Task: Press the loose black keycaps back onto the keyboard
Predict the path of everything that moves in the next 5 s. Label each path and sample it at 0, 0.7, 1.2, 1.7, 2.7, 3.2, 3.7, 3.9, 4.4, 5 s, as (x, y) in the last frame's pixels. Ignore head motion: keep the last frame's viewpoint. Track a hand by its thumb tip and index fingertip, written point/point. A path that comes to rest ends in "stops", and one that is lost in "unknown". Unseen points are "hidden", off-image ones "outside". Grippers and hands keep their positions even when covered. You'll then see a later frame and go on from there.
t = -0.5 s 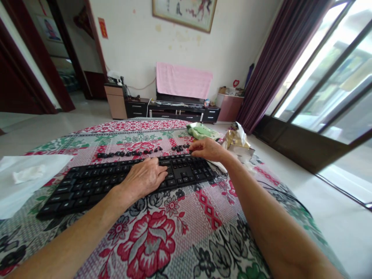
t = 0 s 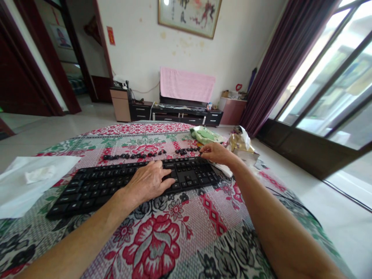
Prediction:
small black keycap: (201, 153) (198, 157) (194, 167) (192, 169) (192, 170) (191, 171) (199, 160) (199, 161) (192, 170) (204, 171)
left hand: (175, 180)/(171, 173) (170, 194)/(168, 174) stops
right hand: (203, 157)/(200, 156) (201, 159)/(198, 158) (200, 170)/(195, 169) (198, 172)/(192, 172) (197, 173)/(192, 172) (197, 174)/(192, 172) (203, 163)/(198, 161) (202, 164)/(197, 162) (196, 172)/(190, 169) (210, 174)/(204, 173)

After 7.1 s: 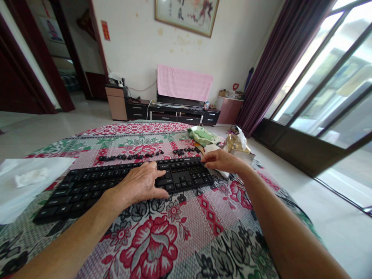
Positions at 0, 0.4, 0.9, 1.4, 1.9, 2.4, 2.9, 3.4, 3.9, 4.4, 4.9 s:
small black keycap: (203, 164) (199, 165) (198, 167) (193, 169) (190, 171) (190, 171) (190, 172) hidden hidden hidden hidden
right hand: (207, 167)/(201, 165) (204, 167)/(199, 166) (203, 169)/(198, 167) (198, 171)/(193, 169) (194, 172)/(189, 171) (195, 173)/(190, 171) (194, 173)/(189, 172) (186, 153)/(184, 154) (180, 153)/(183, 152) (180, 155)/(180, 157) (174, 156)/(181, 152)

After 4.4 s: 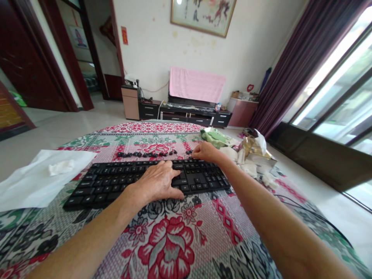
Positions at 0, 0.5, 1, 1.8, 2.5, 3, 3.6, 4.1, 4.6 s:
small black keycap: (192, 153) (198, 154) (204, 154) (205, 161) (208, 159) (206, 160) (208, 164) (211, 171) (211, 172)
right hand: (194, 156)/(194, 158) (188, 157)/(195, 153) (205, 156)/(207, 160) (206, 164)/(207, 166) (210, 157)/(208, 159) (208, 163)/(203, 157) (213, 168)/(206, 164) (217, 175)/(210, 173) (217, 176)/(209, 173)

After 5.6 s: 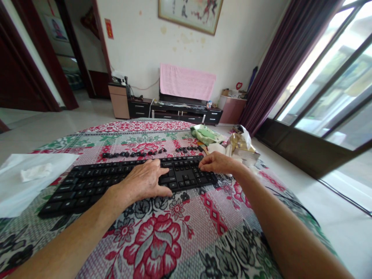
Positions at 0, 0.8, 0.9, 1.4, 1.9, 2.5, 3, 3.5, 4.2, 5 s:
small black keycap: hidden hidden hidden hidden (187, 150) (192, 154) (196, 163) (198, 171) (186, 171) (173, 164)
left hand: (172, 193)/(169, 174) (171, 193)/(169, 173) (171, 194)/(169, 173) (171, 193)/(169, 173) (171, 193)/(168, 174) (171, 194)/(168, 173) (171, 193)/(169, 173) (171, 193)/(169, 172) (171, 194)/(169, 173) (174, 165)/(177, 171)
right hand: (204, 169)/(201, 171) (202, 169)/(201, 170) (202, 168)/(201, 171) (202, 170)/(203, 170) (189, 151)/(190, 153) (193, 155)/(198, 159) (198, 165)/(200, 168) (201, 175)/(202, 173) (193, 173)/(185, 172) (180, 167)/(174, 163)

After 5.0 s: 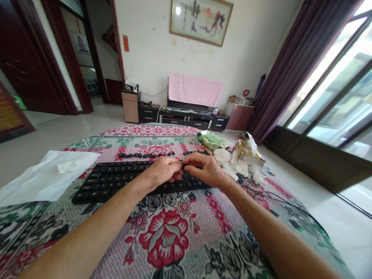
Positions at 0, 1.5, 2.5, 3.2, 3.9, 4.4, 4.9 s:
small black keycap: (183, 165) (186, 169) (199, 157) (198, 159) (185, 169) (187, 169) (196, 162)
left hand: (183, 166)/(186, 172) (184, 172)/(184, 175) (184, 166)/(185, 169) (184, 168)/(185, 172) (186, 167)/(185, 170) (187, 169)/(187, 168) (195, 164)/(195, 162)
right hand: (190, 167)/(183, 164) (194, 171)/(185, 170) (206, 158)/(199, 159) (204, 162)/(196, 160) (190, 174)/(186, 170) (190, 174)/(186, 171) (203, 167)/(194, 164)

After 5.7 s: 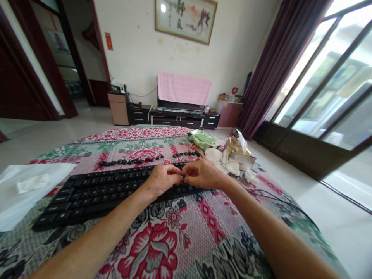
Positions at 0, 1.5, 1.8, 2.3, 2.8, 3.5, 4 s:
small black keycap: (183, 176) (181, 178) (181, 178) (197, 166) (201, 172) stops
right hand: (188, 180)/(184, 179) (186, 183)/(182, 181) (187, 183)/(183, 181) (201, 171)/(198, 169) (205, 175)/(201, 175) stops

